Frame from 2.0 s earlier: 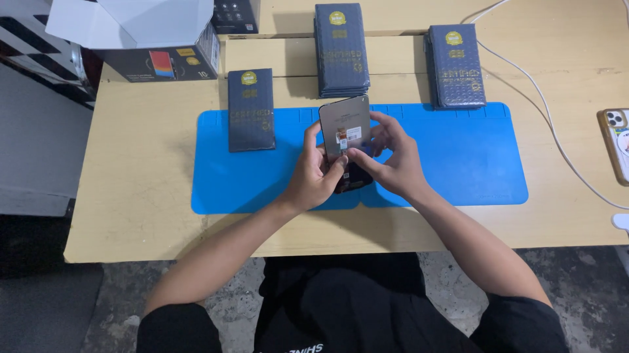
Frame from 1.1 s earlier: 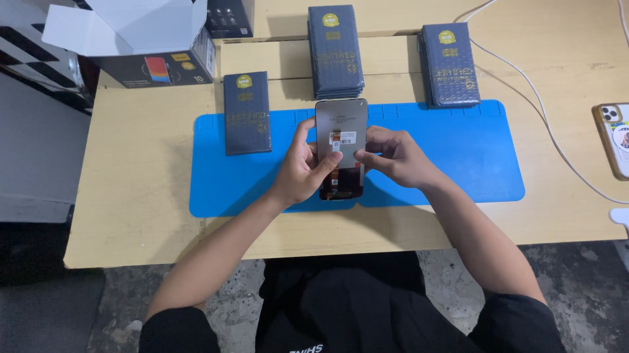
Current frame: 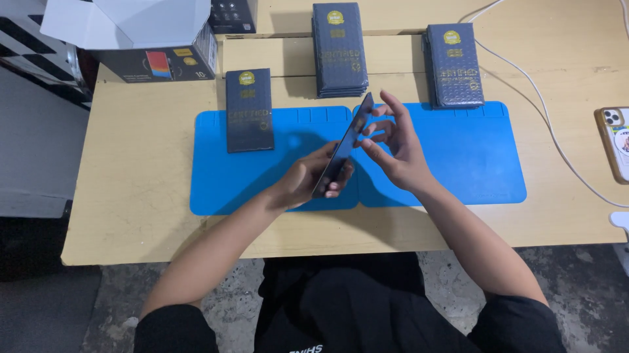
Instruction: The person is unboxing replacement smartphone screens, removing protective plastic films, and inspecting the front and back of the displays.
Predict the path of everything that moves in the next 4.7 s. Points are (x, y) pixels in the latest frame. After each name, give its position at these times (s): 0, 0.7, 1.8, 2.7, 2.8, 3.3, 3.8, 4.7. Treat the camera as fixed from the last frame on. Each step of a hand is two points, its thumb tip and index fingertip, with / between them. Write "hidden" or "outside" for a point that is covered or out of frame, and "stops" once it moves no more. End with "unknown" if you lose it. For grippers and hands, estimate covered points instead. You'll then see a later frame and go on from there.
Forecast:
black phone screen with metallic back: (344, 145) (352, 117) (392, 122) (390, 151) (389, 159) (377, 183) (376, 177) (378, 189)
dark bubble sleeve with gold print: (249, 110) (249, 110) (249, 110) (291, 124) (307, 135) (319, 162) (330, 151) (328, 180)
left hand: (339, 157)/(356, 149) (312, 129)/(318, 127) (294, 106)/(281, 86) (292, 131)/(296, 80) (293, 139)/(320, 100) (307, 159)/(328, 148) (318, 140)/(310, 106) (311, 123)/(303, 131)
right hand: (363, 141)/(382, 92) (392, 117)/(394, 108) (423, 91)/(411, 102) (396, 111)/(384, 106) (388, 122)/(373, 118) (356, 166)/(344, 140) (356, 155)/(347, 134) (353, 175)/(346, 164)

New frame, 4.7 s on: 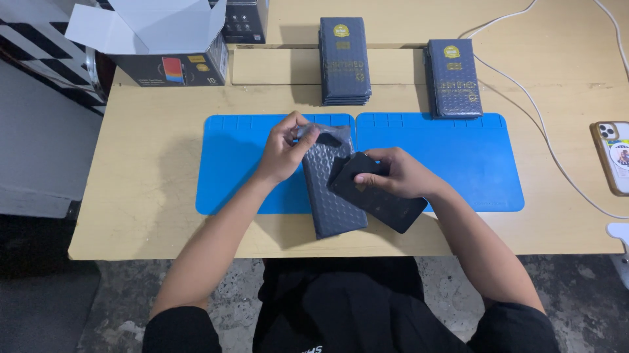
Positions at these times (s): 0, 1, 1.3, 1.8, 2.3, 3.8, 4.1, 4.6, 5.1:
black phone screen with metallic back: (378, 193) (394, 166) (387, 135) (353, 154) hidden hidden hidden hidden hidden
dark bubble sleeve with gold print: (330, 182) (315, 196) (319, 213) (322, 217) (329, 194) (344, 181) (349, 165) (337, 164) (327, 147)
left hand: (316, 128)/(307, 136) (317, 127)/(346, 150) (331, 142)/(366, 171) (332, 142)/(368, 154) (326, 123)/(334, 124) (337, 150)/(341, 128) (339, 148)/(321, 118) (350, 179)/(324, 125) (332, 172)/(308, 125)
right hand: (355, 179)/(348, 169) (400, 136)/(392, 118) (413, 117)/(428, 97) (371, 146)/(378, 125) (352, 170)/(359, 115) (359, 153)/(352, 163) (370, 139)/(361, 138) (350, 191)/(334, 140) (342, 203)/(332, 142)

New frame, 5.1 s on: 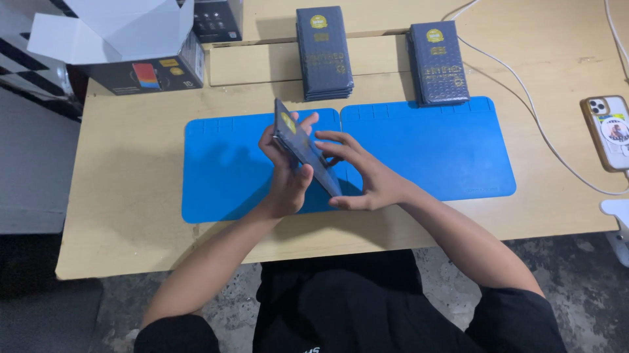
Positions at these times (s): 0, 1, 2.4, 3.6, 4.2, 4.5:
dark bubble sleeve with gold print: (306, 150) (447, 55) (444, 60) stops
dark bubble sleeve with gold print: (324, 49) (324, 49) (324, 49) (349, 69) (296, 134) (334, 135)
left hand: (314, 174)/(286, 127) (329, 155)/(321, 128) (330, 155)/(330, 151) (326, 150)/(324, 141) (322, 164)/(280, 110) (341, 178)/(307, 107)
right hand: (328, 205)/(312, 143) (421, 80)/(440, 62) (343, 145)/(338, 119) (379, 100)/(387, 82) (342, 179)/(324, 154) (379, 150)/(354, 108)

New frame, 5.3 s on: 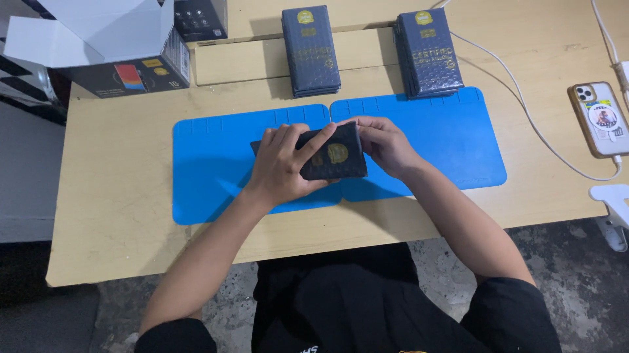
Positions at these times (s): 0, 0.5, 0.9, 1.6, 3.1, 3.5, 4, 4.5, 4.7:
dark bubble sleeve with gold print: (319, 153) (312, 143) (305, 139) (309, 134) (299, 148) (303, 155) (304, 146) (298, 138) (298, 145)
phone screen with red tab and orange flex cable: hidden hidden hidden hidden hidden hidden hidden (423, 68) (426, 93)
left hand: (332, 180)/(336, 126) (330, 166)/(327, 115) (320, 162)/(312, 110) (332, 158)/(310, 106) (329, 171)/(319, 117) (320, 168)/(329, 133) (325, 160)/(316, 113) (314, 163)/(300, 110) (315, 173)/(306, 124)
right hand: (352, 127)/(328, 127) (361, 107)/(351, 113) (345, 123)/(340, 95) (350, 115)/(346, 132) (366, 146)/(350, 143) (357, 153)/(351, 158) (352, 130)/(353, 148) (476, 63)/(456, 69) (477, 60)/(452, 65)

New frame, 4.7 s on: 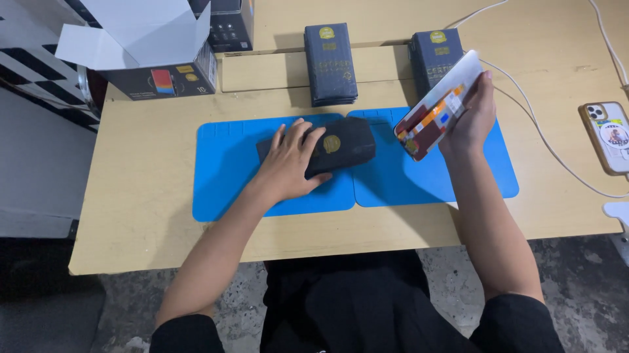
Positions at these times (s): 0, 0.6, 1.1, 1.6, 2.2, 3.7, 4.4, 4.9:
dark bubble sleeve with gold print: (319, 146) (281, 147) stops
phone screen with red tab and orange flex cable: (438, 106) (357, 133) (330, 105) (343, 88) (339, 103) (388, 67) (331, 98) (328, 103)
left hand: (330, 177)/(324, 130) (335, 158)/(342, 136) (332, 155)/(334, 141) (345, 158)/(346, 171) (335, 150)/(343, 173) (355, 183)/(353, 139) (333, 165)/(335, 145) (343, 159)/(345, 152)
right hand: (488, 76)/(464, 80) (374, 119)/(364, 140) (355, 152)/(350, 153) (359, 144)/(349, 141) (359, 142)/(348, 145) (395, 105)/(385, 102) (351, 143)/(346, 147) (352, 147)/(342, 149)

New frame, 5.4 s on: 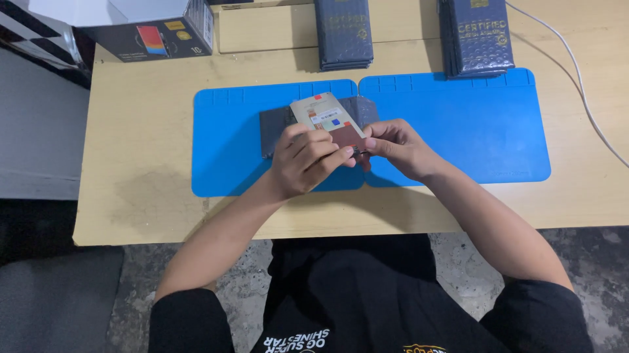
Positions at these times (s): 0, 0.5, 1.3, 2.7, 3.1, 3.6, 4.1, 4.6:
phone screen with red tab and orange flex cable: (329, 123) (335, 117) (353, 94) (318, 131) (344, 109) (345, 88) (357, 122) (380, 147)
left hand: (355, 154)/(352, 150) (353, 151)/(352, 147) (368, 157)/(348, 152) (305, 117)/(304, 135) (362, 166)/(345, 123) (325, 122)/(313, 80) (357, 158)/(346, 96) (369, 188)/(373, 122)
right hand: (364, 142)/(356, 156) (364, 136)/(357, 151) (356, 144)/(357, 82) (336, 200)/(318, 128) (347, 187)/(347, 97) (376, 132)/(385, 73) (362, 163)/(363, 93) (398, 122)/(394, 72)

